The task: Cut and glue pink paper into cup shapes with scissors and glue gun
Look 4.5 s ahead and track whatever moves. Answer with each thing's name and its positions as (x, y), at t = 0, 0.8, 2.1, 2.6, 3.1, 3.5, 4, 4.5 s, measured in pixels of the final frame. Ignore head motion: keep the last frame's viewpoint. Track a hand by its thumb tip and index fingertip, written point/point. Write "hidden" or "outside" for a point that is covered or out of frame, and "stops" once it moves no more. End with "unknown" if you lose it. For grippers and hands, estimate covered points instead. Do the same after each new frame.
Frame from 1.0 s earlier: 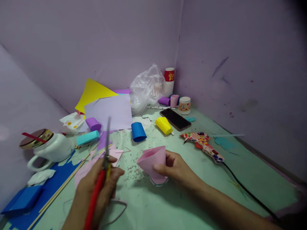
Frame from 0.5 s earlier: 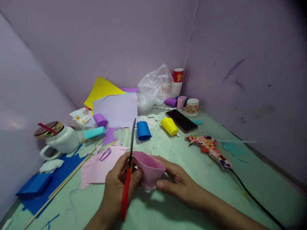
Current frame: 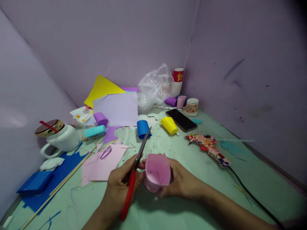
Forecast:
pink paper cup: (157, 172) (155, 172) (155, 170) (159, 164) (165, 155) (158, 168) (157, 174) (166, 160)
red and yellow scissors: (136, 165) (135, 185) (129, 171) (122, 160) (124, 171) (122, 165) (129, 176) (126, 172)
left hand: (144, 173)/(144, 156) (147, 178)/(141, 168) (144, 170)/(131, 163) (133, 164)/(130, 158) (119, 177)/(127, 158) (136, 174)/(131, 163) (143, 180)/(140, 173) (122, 175)/(128, 157)
right hand: (155, 204)/(143, 163) (152, 196)/(153, 172) (154, 183)/(149, 165) (160, 169)/(154, 158) (163, 157)/(158, 147) (156, 174)/(151, 162) (154, 179)/(150, 168) (162, 158)/(157, 153)

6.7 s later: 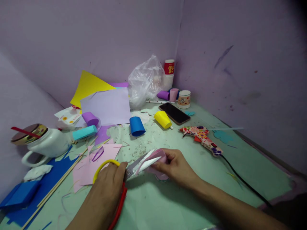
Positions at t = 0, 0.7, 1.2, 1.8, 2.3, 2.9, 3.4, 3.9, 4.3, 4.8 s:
pink paper cup: (159, 164) (161, 164) (159, 166) (159, 165) (154, 162) (151, 154) (139, 169) (149, 172) (151, 178) (147, 162)
red and yellow scissors: (128, 172) (131, 172) (134, 172) (134, 174) (112, 159) (94, 152) stops
short pink paper strip: hidden hidden (142, 173) (145, 178) (144, 189) stops
thin pink paper loop: hidden hidden hidden hidden hidden (56, 198) (65, 212) stops
right hand: (150, 165)/(149, 161) (152, 164)/(150, 164) (151, 168)/(147, 168) (147, 167)/(155, 173) (150, 161)/(148, 157) (153, 152)/(148, 148) (145, 208)/(139, 150) (146, 194)/(142, 154) (167, 177)/(151, 177) (157, 164)/(157, 166)

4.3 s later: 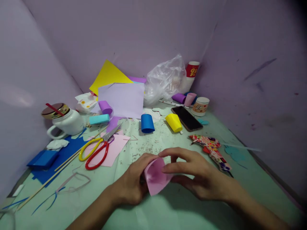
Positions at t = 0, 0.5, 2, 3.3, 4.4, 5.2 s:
pink paper cup: (157, 175) (154, 160) (157, 159) (157, 163) (162, 157) (161, 157)
left hand: (155, 183)/(163, 162) (156, 176)/(155, 151) (160, 171)/(154, 146) (154, 172)/(155, 152) (156, 168)/(153, 148) (161, 175)/(159, 152)
right hand: (172, 178)/(159, 174) (165, 164)/(164, 166) (162, 166)/(166, 167) (165, 170)/(167, 172) (161, 167)/(160, 164) (156, 172)/(165, 139)

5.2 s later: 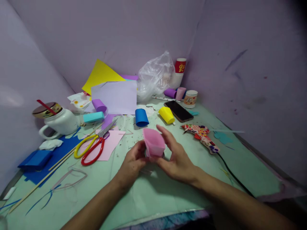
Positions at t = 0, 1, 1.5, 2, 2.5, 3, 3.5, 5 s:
pink paper cup: (154, 143) (148, 149) (145, 147) (147, 146) (143, 147) (150, 149) (153, 145) (147, 151)
left hand: (155, 159)/(153, 141) (140, 153)/(141, 142) (142, 154)/(147, 146) (140, 149)/(141, 138) (140, 145)/(147, 148) (143, 142)/(152, 142) (146, 141)/(149, 130) (132, 154)/(143, 139)
right hand: (151, 157)/(157, 126) (149, 164)/(145, 143) (160, 145)/(160, 127) (153, 153)/(146, 152) (148, 160)/(142, 138) (149, 158)/(144, 143) (149, 155)/(146, 133) (163, 131)/(157, 132)

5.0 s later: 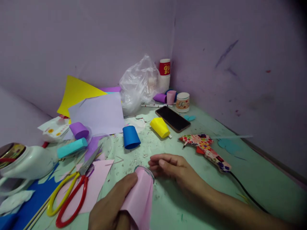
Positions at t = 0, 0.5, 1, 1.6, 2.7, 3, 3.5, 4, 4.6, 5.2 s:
pink paper cup: (140, 197) (132, 196) (137, 205) (134, 206) (135, 215) (136, 216) (135, 213) (137, 217) (139, 223) (139, 224)
colorful patterned glue gun: (203, 144) (203, 144) (205, 143) (209, 142) (182, 186) (181, 187) (180, 190) (179, 188) (179, 186) (177, 183)
left hand: (120, 206)/(133, 178) (129, 190)/(135, 177) (132, 196)/(139, 184) (123, 199)/(138, 187) (115, 213)/(142, 196) (114, 215)/(143, 197) (117, 207)/(141, 192) (122, 208)/(144, 197) (126, 211)/(148, 202) (123, 215)/(149, 203)
right hand: (157, 161)/(150, 159) (170, 152)/(162, 150) unknown

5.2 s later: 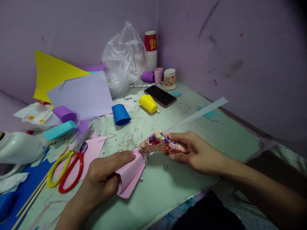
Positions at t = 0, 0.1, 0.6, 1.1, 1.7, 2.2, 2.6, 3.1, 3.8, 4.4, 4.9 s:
pink paper cup: (131, 172) (131, 172) (130, 172) (133, 163) (136, 159) (144, 155) (144, 155) (144, 153) (142, 153) (144, 152) (146, 150)
colorful patterned glue gun: (162, 142) (162, 142) (171, 122) (180, 115) (181, 118) stops
left hand: (117, 170)/(138, 156) (117, 171)/(137, 157) (115, 168)/(132, 157) (123, 159)/(131, 164) (132, 150)/(136, 157) (116, 133)/(121, 132) (120, 153)/(124, 149) (130, 156)/(131, 150) (131, 160)/(137, 151) (129, 159)/(132, 152) (101, 146)/(105, 143)
right hand: (169, 157)/(153, 145) (169, 157)/(154, 146) (173, 138)/(171, 134) (183, 121)/(181, 118) (195, 114)/(196, 106) (156, 171)/(152, 128) (141, 183)/(129, 133) (142, 163)/(133, 133) (141, 162)/(127, 141) (144, 161)/(132, 137) (146, 159)/(136, 135)

